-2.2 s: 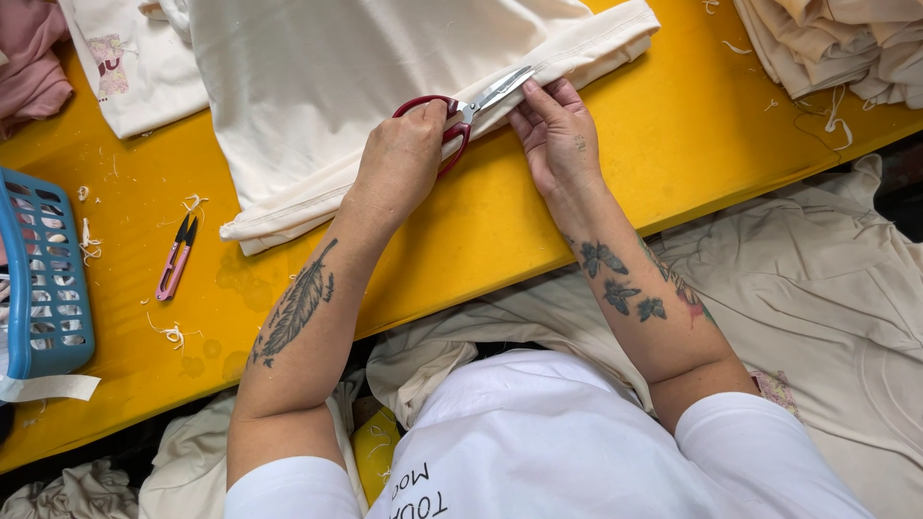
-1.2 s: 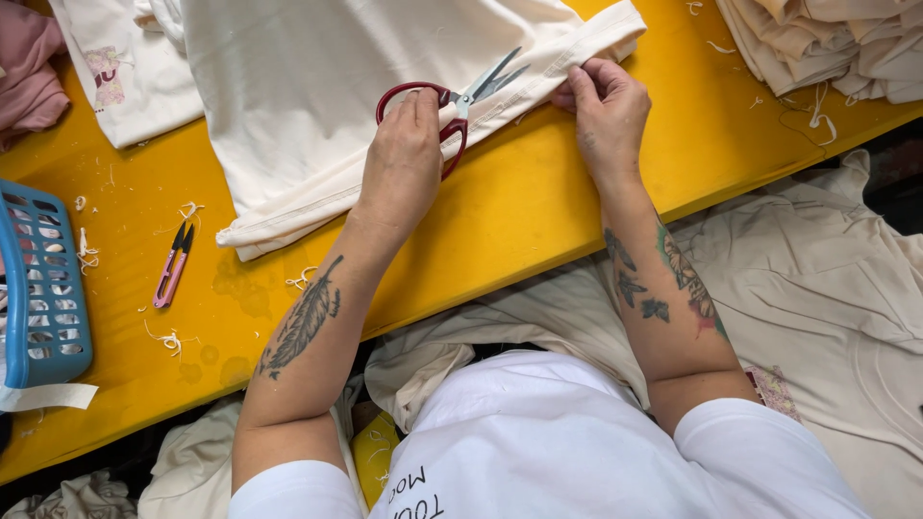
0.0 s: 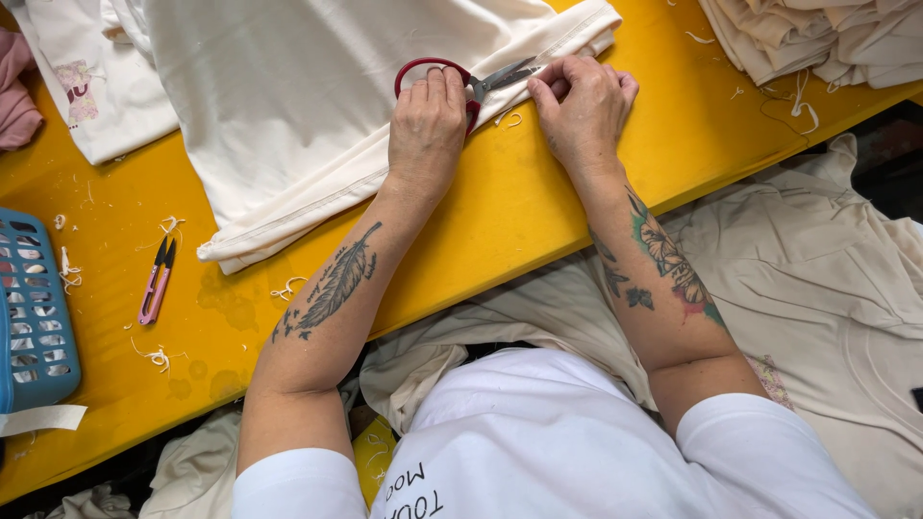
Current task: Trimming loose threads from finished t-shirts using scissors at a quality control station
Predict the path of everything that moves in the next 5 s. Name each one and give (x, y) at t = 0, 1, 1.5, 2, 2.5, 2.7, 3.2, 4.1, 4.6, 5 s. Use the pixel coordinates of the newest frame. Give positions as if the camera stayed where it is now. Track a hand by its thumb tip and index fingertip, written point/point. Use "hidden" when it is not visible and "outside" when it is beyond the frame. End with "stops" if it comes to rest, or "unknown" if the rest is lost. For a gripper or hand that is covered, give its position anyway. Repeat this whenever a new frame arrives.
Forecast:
red-handled scissors: (467, 88) (122, 209) (131, 255) (222, 251) (229, 261) (251, 268) (328, 199) (313, 232) stops
cream t-shirt: (361, 87) (354, 120) (354, 120) (364, 133) (353, 148) (358, 145) (395, 111) (400, 113) (400, 117) (395, 120)
left hand: (461, 84)/(447, 70) (158, 242)/(105, 211) (148, 276)/(110, 256) (253, 285)/(227, 251) (262, 290)/(231, 262) (280, 299)/(256, 271) (345, 229)/(330, 210) (306, 273)/(290, 220) stops
right hand: (531, 81)/(541, 87) (523, 118)/(522, 114) (313, 235)/(304, 238) (291, 214)/(296, 206) (262, 261)/(277, 238) (295, 223)/(300, 210) (395, 147)/(383, 145) (351, 189)/(360, 167) (354, 199)/(356, 173) (350, 199)/(352, 175)

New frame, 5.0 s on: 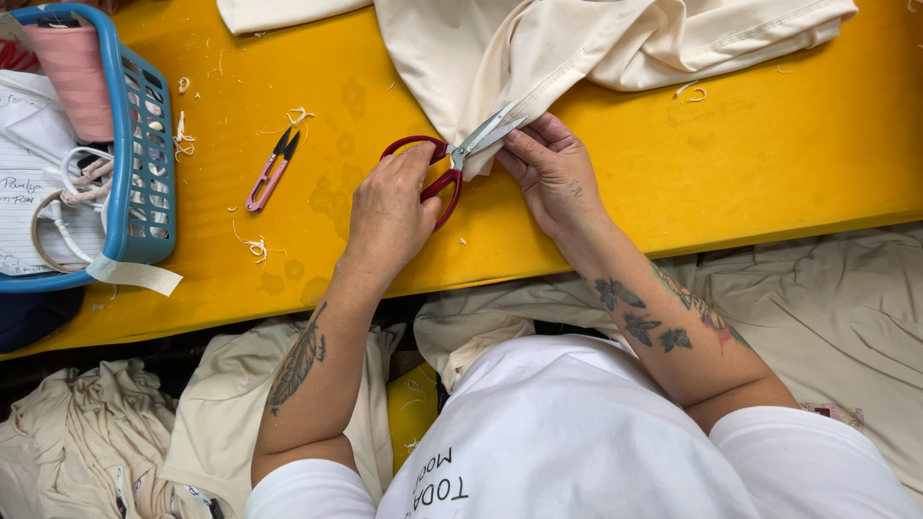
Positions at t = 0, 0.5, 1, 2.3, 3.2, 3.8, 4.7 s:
red-handled scissors: (450, 161) (449, 158) (453, 149) (413, 139) (476, 162) (476, 157) (334, 108)
cream t-shirt: (577, 61) (577, 60) (578, 55) (589, 55) (580, 54) (580, 50) (528, 40)
left hand: (429, 196)/(433, 144) (426, 199)/(430, 152) (433, 188)/(436, 141) (414, 160)/(408, 131) (444, 194)/(464, 146) (456, 188)/(462, 151) (354, 131)/(345, 115)
right hand: (505, 133)/(511, 108) (521, 112)/(520, 95) (518, 119)/(520, 99) (609, 84)/(606, 59) (558, 124)/(563, 119) (550, 122)/(559, 116) (696, 51)/(700, 27)

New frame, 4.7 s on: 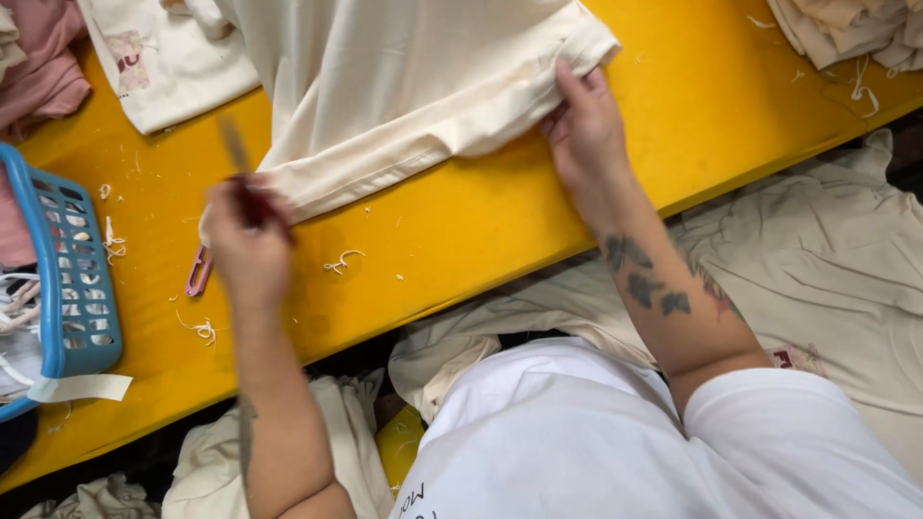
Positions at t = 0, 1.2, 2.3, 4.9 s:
red-handled scissors: (248, 185) (415, 229) (411, 249) (191, 262)
cream t-shirt: (411, 87) (380, 129) (384, 130) (452, 122)
left hand: (274, 201)/(259, 189) (439, 247)/(426, 229) (403, 279)/(391, 229) unknown
right hand: (559, 65)/(560, 43) (492, 193)/(476, 177) (468, 210)/(468, 180) (804, 16)/outside

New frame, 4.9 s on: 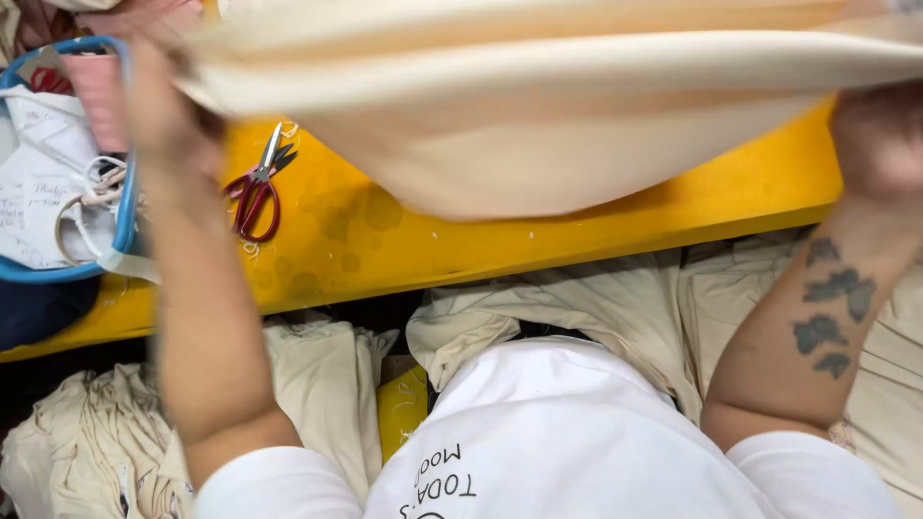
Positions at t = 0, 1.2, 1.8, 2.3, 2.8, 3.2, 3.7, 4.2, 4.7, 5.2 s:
red-handled scissors: (260, 182) (272, 168) (275, 197) (427, 243) (379, 216) (423, 217) (462, 196) stops
cream t-shirt: (526, 101) (541, 132) (533, 135) (541, 131) (534, 132) (540, 132) stops
right hand: outside/(889, 13) (703, 52)/(701, 31) (607, 115)/(601, 94) (615, 90)/(630, 92) (562, 127)/(554, 116) (531, 165)/(533, 145) (531, 167)/(535, 149) (523, 180)/(530, 163) (523, 185)/(530, 168) (533, 180)/(541, 166)

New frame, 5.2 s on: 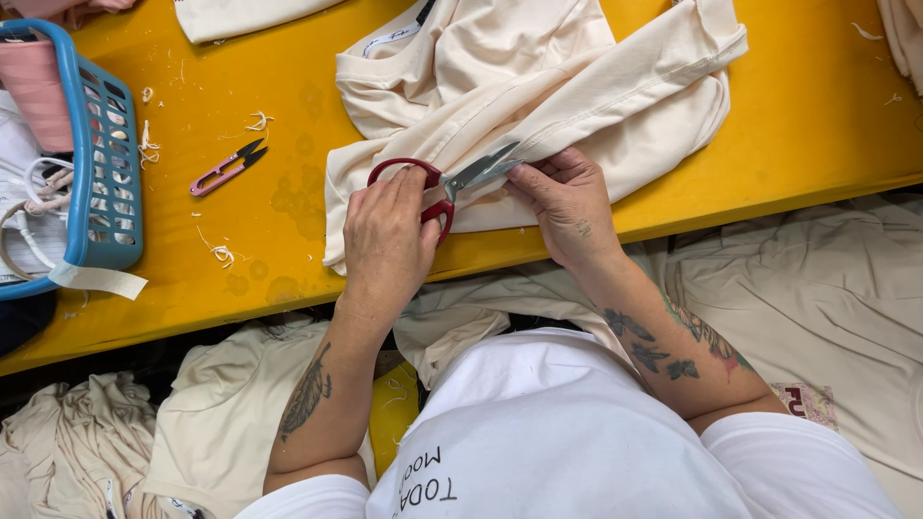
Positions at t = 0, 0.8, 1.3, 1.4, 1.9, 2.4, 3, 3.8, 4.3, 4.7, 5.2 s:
red-handled scissors: (440, 186) (443, 185) (459, 175) (460, 174) (456, 175) (468, 168) (465, 168) (376, 147) (504, 138) (507, 139) (470, 118)
left hand: (429, 219)/(425, 174) (428, 216)/(425, 178) (441, 208)/(441, 162) (441, 209)/(441, 162) (434, 208)/(435, 166) (443, 199)/(449, 155) (464, 200)/(451, 164) (368, 184)/(360, 150) (480, 176)/(481, 127) (478, 173)/(484, 134) (446, 158)/(441, 126)
right hand: (510, 169)/(518, 153) (533, 147)/(542, 131) (519, 163)/(530, 147) (520, 164)/(530, 146) (542, 144)/(554, 130) (527, 156)/(539, 140) (529, 146)/(541, 133) (611, 95)/(604, 82) (602, 112)/(593, 112) (596, 116)/(587, 116) (593, 119)/(587, 116)

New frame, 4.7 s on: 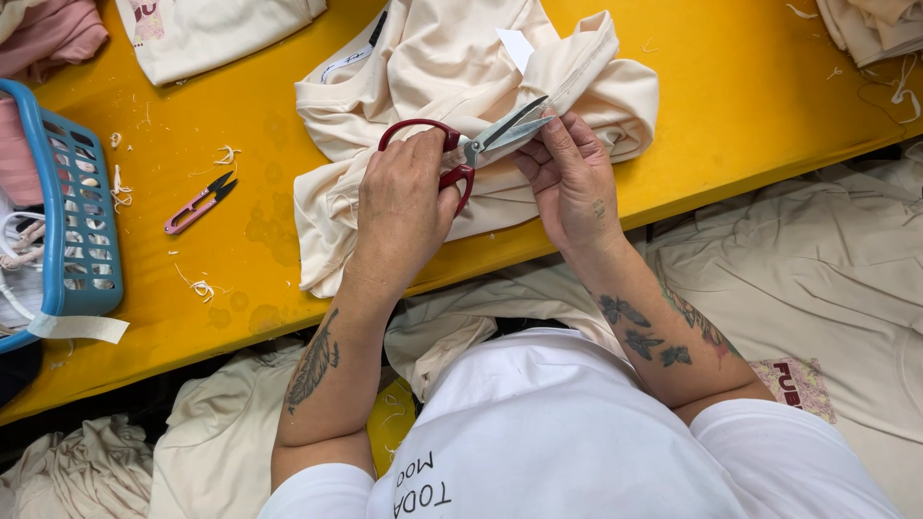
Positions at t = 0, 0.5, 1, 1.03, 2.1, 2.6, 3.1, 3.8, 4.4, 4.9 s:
red-handled scissors: (461, 150) (423, 133) (342, 160) (322, 155) (203, 215) stops
cream t-shirt: (470, 123) (472, 123) (471, 131) (471, 129) (522, 219) (501, 247) (468, 291) (464, 210) (464, 208) (472, 208)
left hand: (444, 184)/(444, 146) (411, 173)/(402, 142) (337, 187)/(322, 167) (330, 182)/(312, 164) (301, 329)/(307, 295) unknown
right hand: (549, 119)/(540, 119) (548, 121)/(542, 119) (493, 160)/(492, 146) (494, 162)/(493, 148) unknown

